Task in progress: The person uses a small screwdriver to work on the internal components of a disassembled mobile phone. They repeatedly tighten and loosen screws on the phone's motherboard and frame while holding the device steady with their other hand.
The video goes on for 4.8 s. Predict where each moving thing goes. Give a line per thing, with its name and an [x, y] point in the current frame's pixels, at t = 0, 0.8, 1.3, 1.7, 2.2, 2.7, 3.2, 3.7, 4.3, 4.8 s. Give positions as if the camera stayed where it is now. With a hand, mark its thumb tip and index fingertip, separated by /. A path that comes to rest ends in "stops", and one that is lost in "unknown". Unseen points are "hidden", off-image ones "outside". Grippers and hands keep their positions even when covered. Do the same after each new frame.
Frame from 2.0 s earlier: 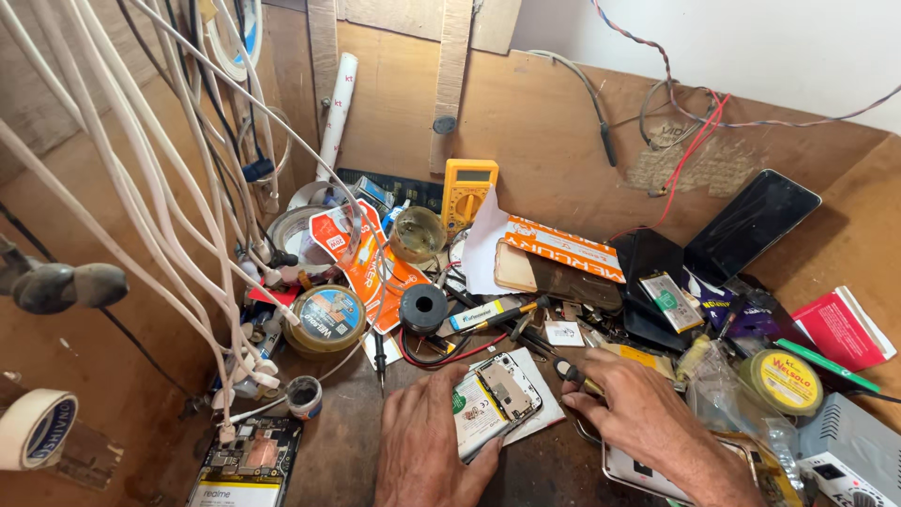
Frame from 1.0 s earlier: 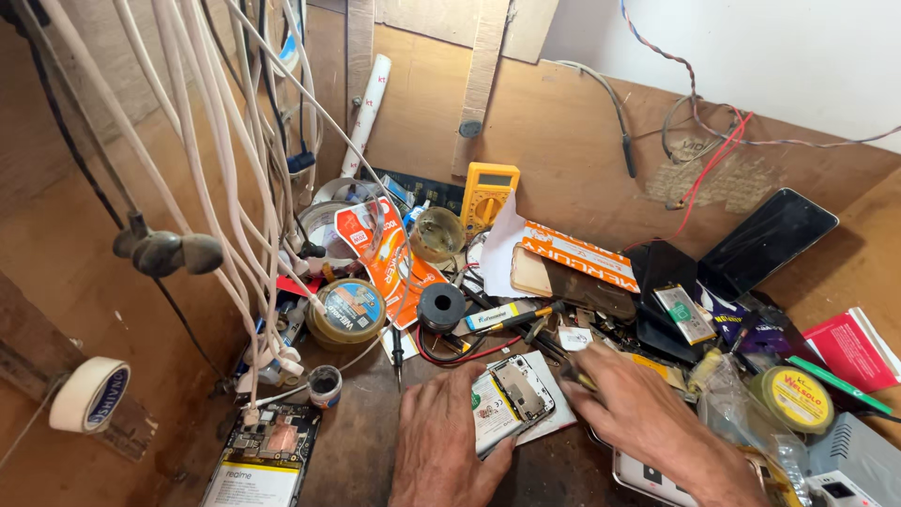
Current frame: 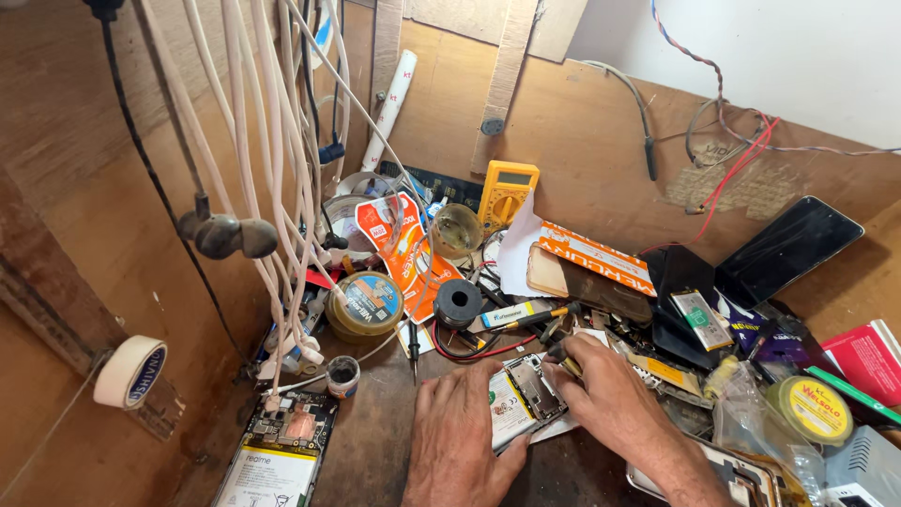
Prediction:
small yellow screwdriver with black cap: [572, 366] [571, 359] [604, 340] [594, 358] [588, 371] [596, 368] [617, 369] [620, 371] [597, 379] [601, 374]
opened white phone with exposed battery: [511, 400] [511, 402] [509, 403] [513, 404] [515, 410] [512, 410] [506, 419] stops
left hand: [520, 440]/[496, 363] [519, 441]/[496, 364] [520, 441]/[495, 364] [525, 441]/[498, 359] [521, 427]/[497, 358] [506, 395]/[501, 358] [539, 358]/[537, 352] [520, 356]/[524, 351] [500, 362]/[504, 352] [497, 361]/[503, 350]
right hand: [548, 369]/[561, 360] [545, 365]/[558, 363] [584, 338]/[577, 337] [596, 360]/[601, 347] [587, 371]/[613, 346] [602, 365]/[627, 346] [634, 362]/[653, 344] [640, 364]/[659, 348] [596, 373]/[623, 353] [607, 368]/[632, 351]

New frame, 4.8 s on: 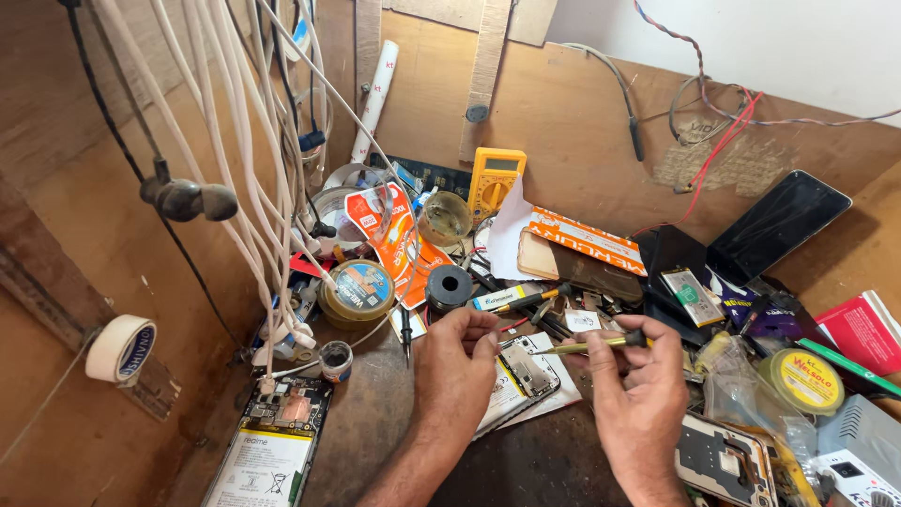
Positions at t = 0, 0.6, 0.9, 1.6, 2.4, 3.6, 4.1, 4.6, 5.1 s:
small yellow screwdriver with black cap: [588, 345] [606, 346] [608, 346] [622, 349] [615, 351] [619, 338] [619, 345] [623, 350] [623, 350]
left hand: [488, 337]/[493, 326] [533, 337]/[536, 334] [536, 337]/[536, 333] [535, 330]/[535, 334] [537, 334]/[534, 335] [539, 334]/[537, 336] [532, 328]/[537, 343] [524, 326]/[536, 339] [504, 323]/[506, 328]
right hand: [594, 338]/[619, 321] [630, 336]/[642, 328] [635, 336]/[647, 328] [628, 344]/[668, 327] [609, 346]/[646, 335] [604, 336]/[640, 310] [614, 337]/[648, 317] [617, 340]/[651, 324] [616, 341]/[650, 325]

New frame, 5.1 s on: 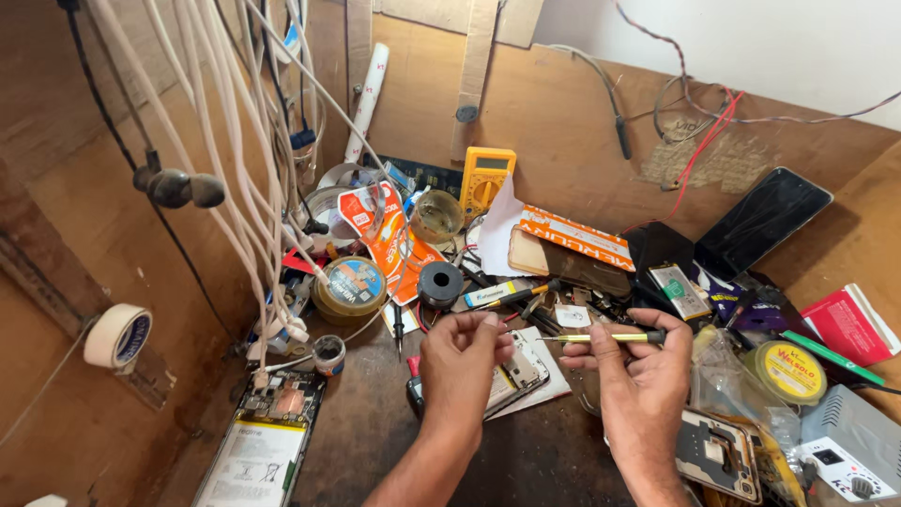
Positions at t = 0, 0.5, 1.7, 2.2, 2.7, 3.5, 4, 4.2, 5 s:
small yellow screwdriver with black cap: [605, 338] [575, 338] [567, 335] [548, 319] [546, 312] [551, 308] stops
left hand: [491, 314]/[494, 319] [508, 407]/[471, 328] [505, 405]/[471, 327] [503, 404]/[469, 325] [505, 403]/[472, 323] [505, 404]/[477, 321] [503, 408]/[475, 327] [507, 406]/[478, 325] [504, 407]/[480, 322]
right hand: [598, 329]/[631, 314] [568, 332]/[599, 314] [558, 330]/[587, 312] [541, 323]/[556, 292] [534, 314]/[556, 289] [532, 312]/[557, 284] [527, 315]/[554, 285] [535, 317]/[552, 292] [529, 317]/[558, 293]

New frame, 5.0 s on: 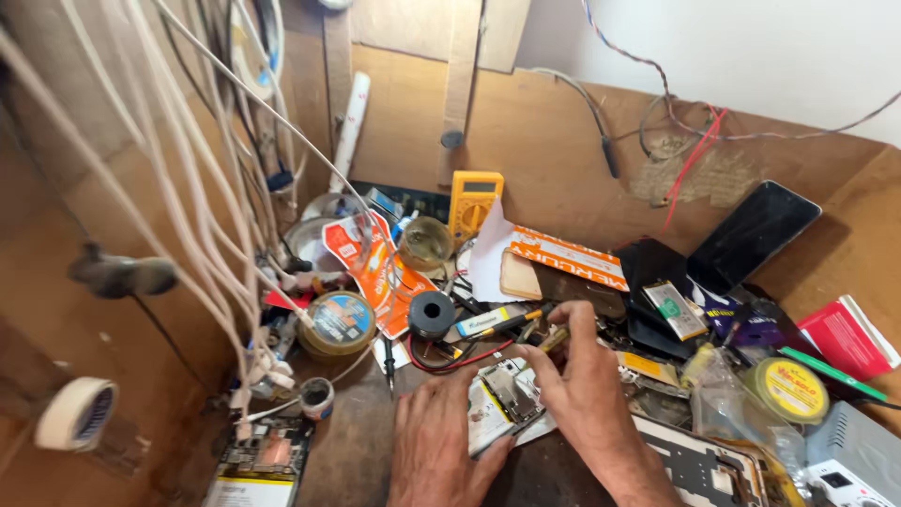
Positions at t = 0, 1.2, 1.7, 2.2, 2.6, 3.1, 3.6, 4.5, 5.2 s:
small yellow screwdriver with black cap: [550, 342] [577, 404] [575, 397] [579, 399] [578, 401] [601, 375] [579, 346] [561, 345] [622, 353]
opened white phone with exposed battery: [491, 404] [493, 382] [492, 376] [493, 375] [496, 375] [493, 394] [493, 411] stops
left hand: [504, 447]/[475, 358] [506, 426]/[465, 347] [504, 422]/[460, 344] [504, 420]/[459, 342] [499, 422]/[466, 345] [496, 434]/[464, 344] [498, 454]/[475, 356] [502, 455]/[476, 363] [501, 458]/[486, 371]
right hand: [525, 350]/[554, 324] [557, 378]/[545, 368] [545, 377]/[540, 364] [552, 371]/[543, 364] [553, 375]/[543, 367] [570, 364]/[567, 359] [566, 348]/[582, 316] [542, 343]/[569, 314] [619, 344]/[656, 315]

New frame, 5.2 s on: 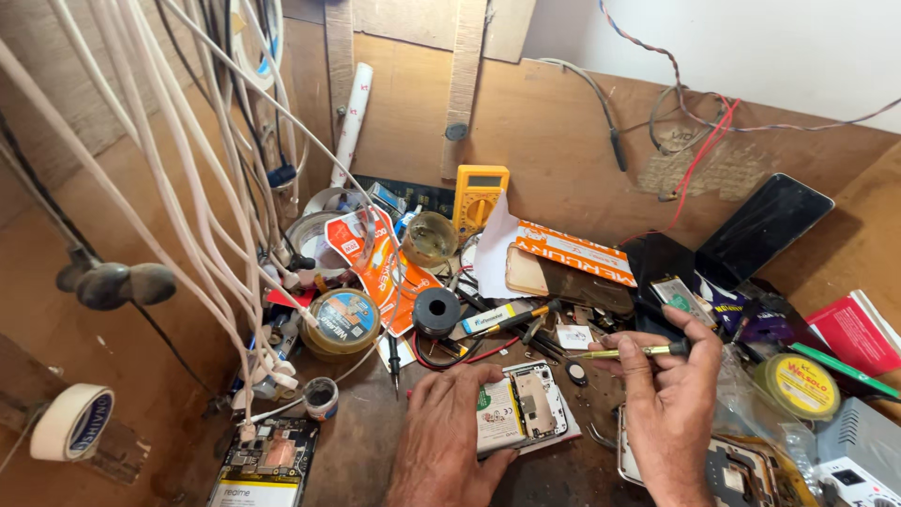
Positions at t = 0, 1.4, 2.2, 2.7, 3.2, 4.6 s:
small yellow screwdriver with black cap: [631, 352] [604, 383] [551, 354] [541, 358] [542, 355] [566, 353]
right hand: [628, 343]/[666, 313] [582, 412]/[597, 388] [538, 362]/[549, 357] [532, 364]/[541, 356] [532, 367]/[534, 362] [562, 357]/[597, 317]

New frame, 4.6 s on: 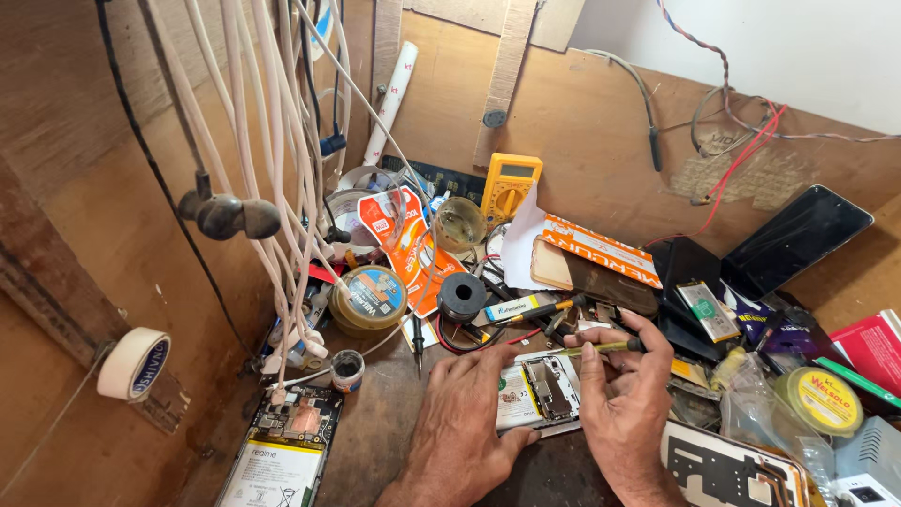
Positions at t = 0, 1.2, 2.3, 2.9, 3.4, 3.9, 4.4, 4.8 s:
small yellow screwdriver with black cap: [591, 349] [592, 347] [575, 328] [576, 326] [573, 328] [576, 331] [578, 328] [643, 335]
right hand: [587, 353]/[626, 316] [582, 349]/[613, 316] [557, 324]/[585, 301] [555, 330]/[579, 298] [555, 328]/[582, 303] [553, 331]/[586, 302] [560, 334]/[582, 309] [622, 332]/[660, 287]

